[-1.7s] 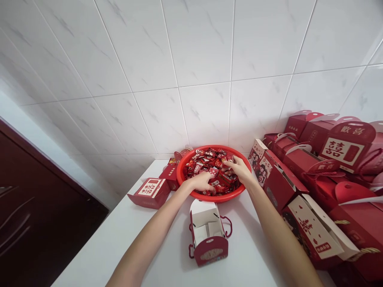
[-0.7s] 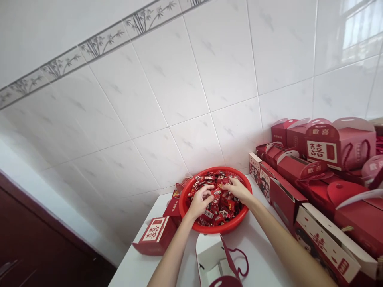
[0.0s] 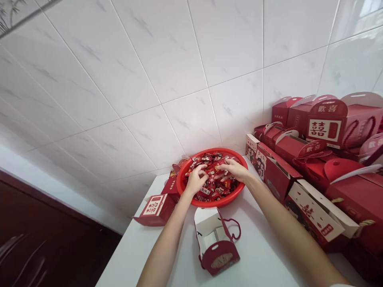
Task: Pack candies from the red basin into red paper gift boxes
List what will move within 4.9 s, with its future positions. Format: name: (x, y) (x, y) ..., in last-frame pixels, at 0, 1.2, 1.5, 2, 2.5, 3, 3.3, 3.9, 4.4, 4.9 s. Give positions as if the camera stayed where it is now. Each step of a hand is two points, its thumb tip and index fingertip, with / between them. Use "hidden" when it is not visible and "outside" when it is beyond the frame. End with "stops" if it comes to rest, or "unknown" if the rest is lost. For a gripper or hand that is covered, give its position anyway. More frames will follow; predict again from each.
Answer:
left hand: (206, 176)/(208, 167) (215, 188)/(213, 180) (209, 176)/(208, 168) (212, 173)/(211, 164) (212, 185)/(216, 174) (217, 187)/(213, 174) (203, 165)/(208, 165) (214, 169)/(216, 166) (202, 168)/(207, 164) (215, 193)/(216, 193)
right hand: (213, 169)/(218, 166) (216, 166)/(221, 164) (217, 165)/(222, 164) (214, 166)/(217, 166) (218, 158)/(224, 161) (220, 158)/(225, 159) stops

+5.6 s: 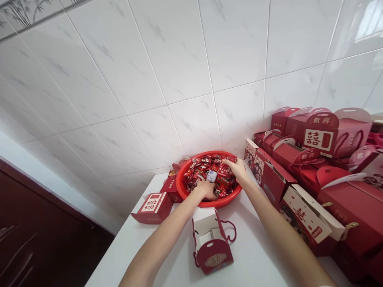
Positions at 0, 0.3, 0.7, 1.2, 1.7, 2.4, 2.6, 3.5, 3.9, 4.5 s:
left hand: (215, 199)/(214, 190) (213, 200)/(212, 194) (209, 197)/(210, 195) (209, 173)/(206, 176) (207, 171)/(206, 166) (208, 166)/(201, 173) (199, 163)/(194, 166) (212, 193)/(207, 189) (213, 188)/(205, 188) (207, 178)/(208, 180)

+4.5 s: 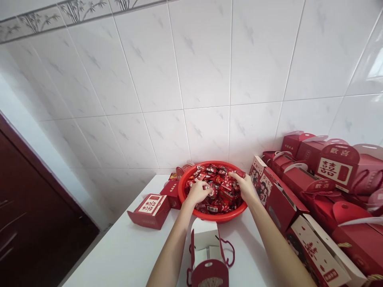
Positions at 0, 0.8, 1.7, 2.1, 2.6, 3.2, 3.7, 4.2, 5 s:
handful of red wrapped candies: (239, 174) (245, 171) (211, 235) (207, 257) stops
red and white wrapped candy: hidden hidden hidden hidden hidden hidden (212, 194) (214, 190) (211, 185)
left hand: (211, 189)/(212, 191) (211, 195)/(214, 193) (193, 234)/(194, 239) (188, 243)/(198, 238) (196, 200)/(202, 200) (209, 205)/(207, 203) (213, 194)/(212, 188) (214, 194)/(214, 186) (207, 188)/(206, 192)
right hand: (229, 172)/(235, 177) (228, 171)/(232, 174) (196, 238)/(200, 240) (191, 240)/(191, 242) (219, 195)/(220, 197) (216, 197)/(217, 199) (214, 196)/(216, 197) (213, 193)/(219, 196) (216, 185)/(217, 186)

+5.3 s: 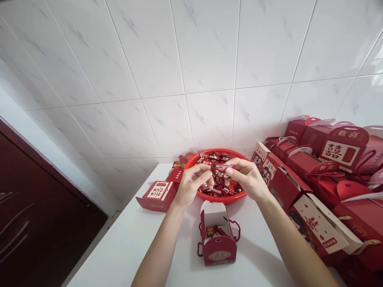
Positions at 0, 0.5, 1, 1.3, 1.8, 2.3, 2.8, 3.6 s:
red gift box with cord handles: (218, 238) (218, 238) (218, 238) (218, 238) (220, 247) (221, 251) (225, 255) (226, 248)
red and white wrapped candy: (219, 170) (221, 173) (215, 232) (215, 232) (215, 232) hidden hidden hidden
left hand: (212, 171)/(213, 173) (216, 178)/(214, 173) (205, 194)/(208, 196) (208, 213)/(208, 212) (203, 232)/(214, 215) (208, 236)/(223, 217) (220, 245)/(215, 237) (223, 239)/(220, 225)
right hand: (226, 171)/(223, 169) (227, 179)/(222, 166) (219, 204)/(207, 204) (221, 212)/(214, 211) (226, 236)/(213, 217) (233, 281)/(225, 253) (236, 253)/(232, 241) (252, 228)/(258, 234)

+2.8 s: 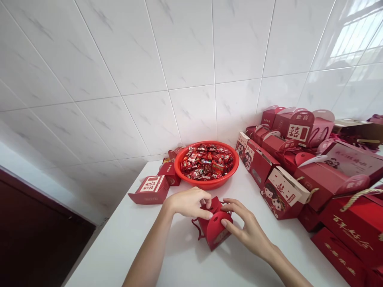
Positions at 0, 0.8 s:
left hand: (211, 216)/(206, 211) (213, 212)/(210, 203)
right hand: (223, 218)/(220, 212) (233, 194)/(239, 200)

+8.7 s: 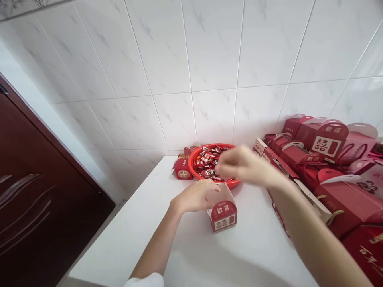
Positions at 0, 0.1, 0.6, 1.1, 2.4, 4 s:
left hand: (214, 206)/(220, 196) (213, 206)/(217, 198) (208, 218)/(219, 192) (210, 223)/(216, 198) unknown

